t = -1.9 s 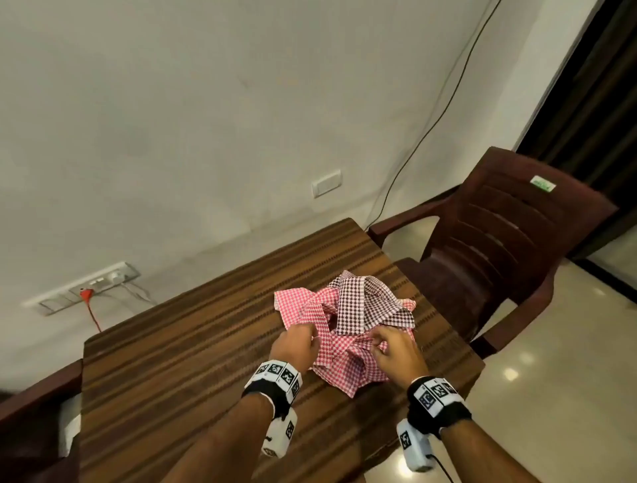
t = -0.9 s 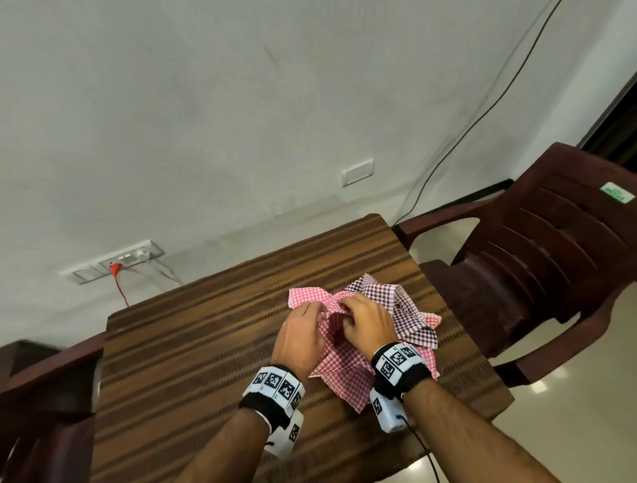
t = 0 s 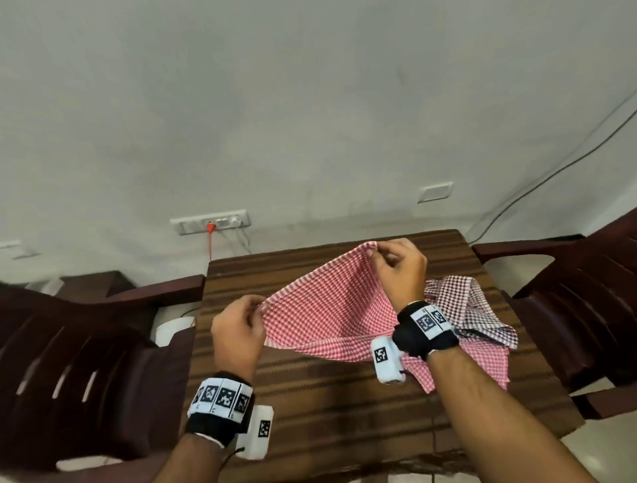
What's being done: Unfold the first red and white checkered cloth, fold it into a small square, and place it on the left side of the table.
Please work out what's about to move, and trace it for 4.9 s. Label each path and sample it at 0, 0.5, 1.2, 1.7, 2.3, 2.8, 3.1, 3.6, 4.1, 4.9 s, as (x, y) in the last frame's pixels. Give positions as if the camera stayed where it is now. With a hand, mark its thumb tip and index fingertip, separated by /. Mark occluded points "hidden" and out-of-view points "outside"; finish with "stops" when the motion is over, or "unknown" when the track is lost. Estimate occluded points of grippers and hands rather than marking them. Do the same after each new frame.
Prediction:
red and white checkered cloth: (330, 307) (297, 371) (269, 376) (277, 314) (274, 345) (284, 383) stops
left hand: (263, 307)/(269, 298) (202, 381)/(208, 372) (178, 361)/(168, 340) (161, 291)/(166, 282) (152, 408)/(160, 397) (169, 471)/(176, 465) (195, 455)/(190, 447) (257, 417)/(250, 389) (232, 389)/(216, 368) (250, 348)/(237, 331)
right hand: (376, 252)/(377, 244) (255, 432)/(249, 393) (325, 394)/(331, 392) (377, 274)/(371, 272) (387, 360)/(371, 352) (391, 429)/(379, 425) (366, 432)/(363, 409) (272, 421)/(290, 391) (314, 377)/(338, 356) (341, 364)/(357, 347)

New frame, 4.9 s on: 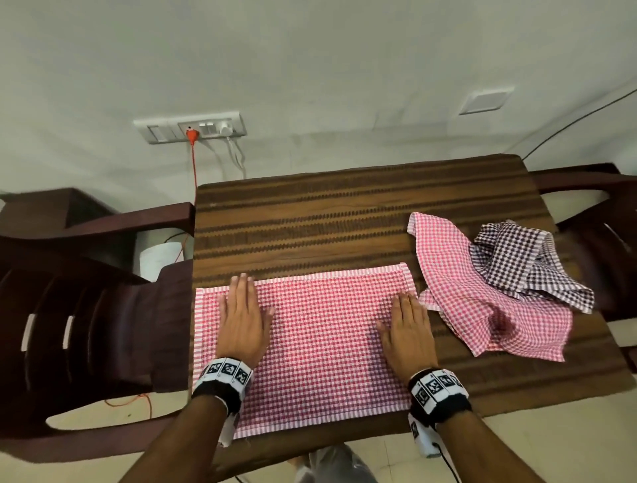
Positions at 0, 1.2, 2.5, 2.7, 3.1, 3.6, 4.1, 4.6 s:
red and white checkered cloth: (311, 347) (339, 353) (264, 359) (252, 362) (247, 365) (247, 360) (240, 365) (252, 358)
left hand: (270, 305)/(250, 282) (401, 282)/(406, 276) (222, 321)/(226, 298) (201, 327)/(204, 308) (193, 326)/(197, 314) (195, 326)/(199, 316) (193, 372)/(194, 368) (200, 444)/(183, 440)
right hand: (380, 322)/(397, 301) (429, 382)/(429, 371) (246, 424)/(241, 408) (220, 428)/(217, 412) (194, 438)/(194, 424) (196, 449)/(192, 431) (293, 415)/(290, 402) (305, 413)/(316, 399)

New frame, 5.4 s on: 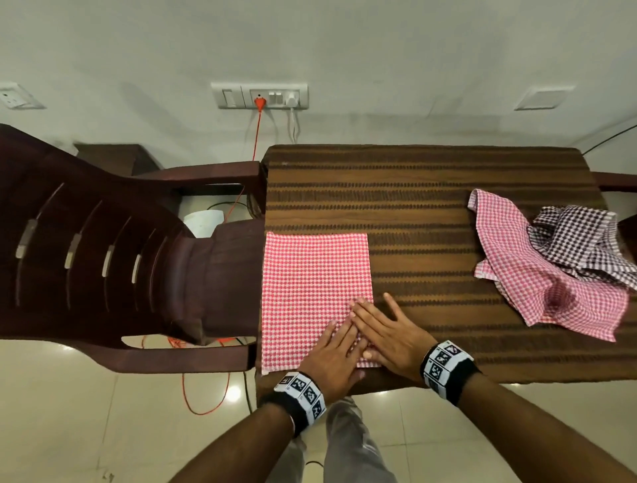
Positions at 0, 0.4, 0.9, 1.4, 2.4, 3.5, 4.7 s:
red and white checkered cloth: (317, 297) (317, 297) (317, 297) (317, 297) (317, 300) (317, 266) (318, 260)
left hand: (365, 366)/(364, 330) (363, 370)/(372, 338) (352, 365)/(351, 331) (270, 367)/(270, 357) (270, 365)/(262, 356) (271, 246)/(265, 251) (273, 265)/(257, 252)
right hand: (363, 352)/(356, 315) (370, 281)/(364, 251) (368, 304)/(369, 285) (368, 358)/(375, 341) (370, 359)/(367, 350) (362, 246)/(364, 245) (365, 267)/(380, 248)

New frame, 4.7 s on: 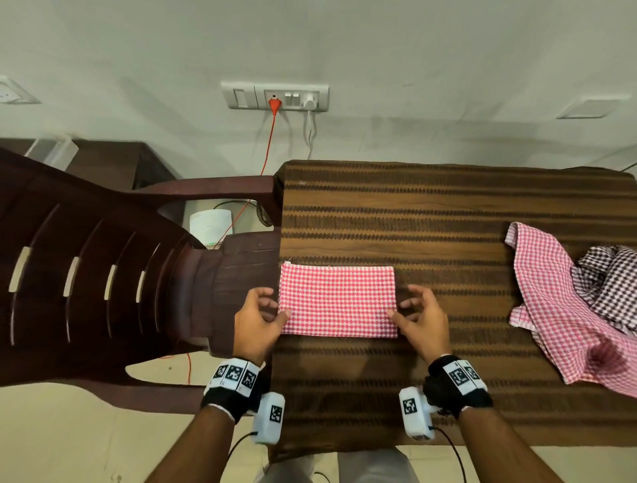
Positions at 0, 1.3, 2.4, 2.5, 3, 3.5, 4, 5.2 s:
red and white checkered cloth: (337, 300) (336, 300) (342, 299) (351, 299) (367, 292) (370, 301) (369, 302) (364, 233)
left hand: (289, 308)/(272, 292) (286, 300)/(268, 280) (311, 300)/(300, 282) (336, 304)/(330, 284) (389, 323)/(382, 290) (379, 319)/(366, 281) (352, 303)/(348, 281) (341, 230)/(333, 221)
right hand: (390, 312)/(407, 289) (329, 324)/(344, 288) (333, 313)/(339, 288) (360, 295)/(357, 284) (382, 295)/(390, 282) (395, 301)/(399, 288) (380, 300)/(395, 289) (390, 230)/(388, 229)

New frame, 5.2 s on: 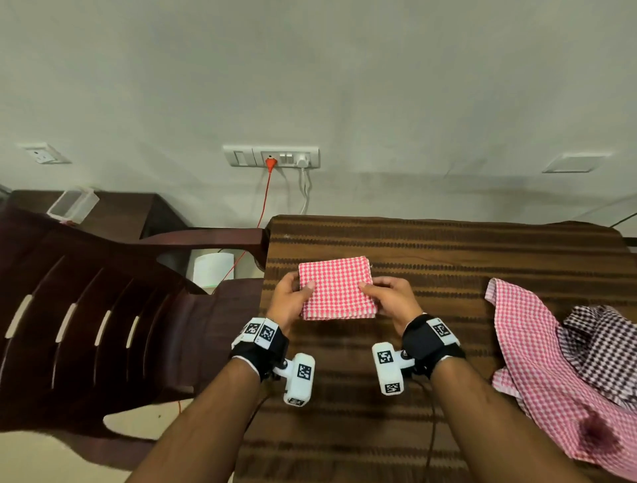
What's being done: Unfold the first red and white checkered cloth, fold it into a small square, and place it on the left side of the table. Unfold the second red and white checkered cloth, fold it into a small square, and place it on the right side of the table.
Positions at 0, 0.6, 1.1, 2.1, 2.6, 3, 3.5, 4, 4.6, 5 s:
red and white checkered cloth: (336, 289) (322, 246) stops
pinkish red and white checkered cloth: (555, 383) (555, 383) (555, 383) (542, 372) (584, 388) (505, 412) (429, 371) (423, 438) outside (375, 415)
left hand: (314, 286)/(309, 276) (304, 263)/(294, 240) (323, 283)/(327, 263) (516, 375)/(541, 344) (611, 357)/(605, 354) (573, 380)/(566, 374) (343, 355)/(346, 345) (241, 385)/(244, 378) (238, 397)/(240, 394) (267, 329)/(270, 324)
right hand: (362, 287)/(362, 285) (346, 252)/(355, 238) (399, 301)/(401, 288) (615, 404)/(609, 396) outside (582, 399)/(590, 375) (593, 394)/(583, 371) outside (589, 439)/(593, 437) (495, 345)/(496, 344)

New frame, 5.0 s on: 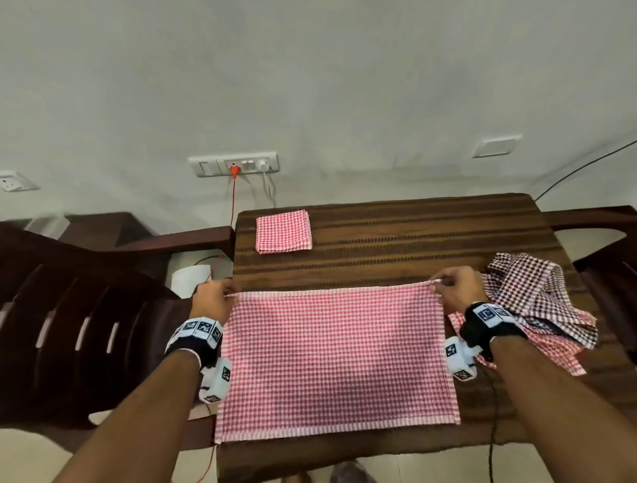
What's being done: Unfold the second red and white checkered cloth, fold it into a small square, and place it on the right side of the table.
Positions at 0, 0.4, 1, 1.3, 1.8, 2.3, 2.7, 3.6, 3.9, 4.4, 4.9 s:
pinkish red and white checkered cloth: (336, 359) (340, 340) (332, 343) (332, 343) (332, 343) (332, 343) (343, 339) (346, 346) (321, 353) (298, 344) (286, 347)
left hand: (236, 301)/(239, 297) (240, 288)/(240, 275) (299, 324)/(282, 300) (297, 340)/(277, 313) (283, 388)/(262, 358) (359, 342)/(356, 316) (408, 297)/(425, 281) (403, 280)/(410, 276) (357, 278)/(364, 274) (274, 294)/(276, 279) (234, 305)/(240, 296)
right hand: (431, 289)/(431, 288) (424, 276)/(424, 267) (357, 324)/(371, 296) (375, 335)/(395, 309) (377, 384)/(397, 350) (446, 399)/(452, 385) (449, 387)/(457, 381) (446, 387)/(445, 378) (390, 393)/(386, 376) (296, 395)/(289, 383) (230, 409)/(230, 393)

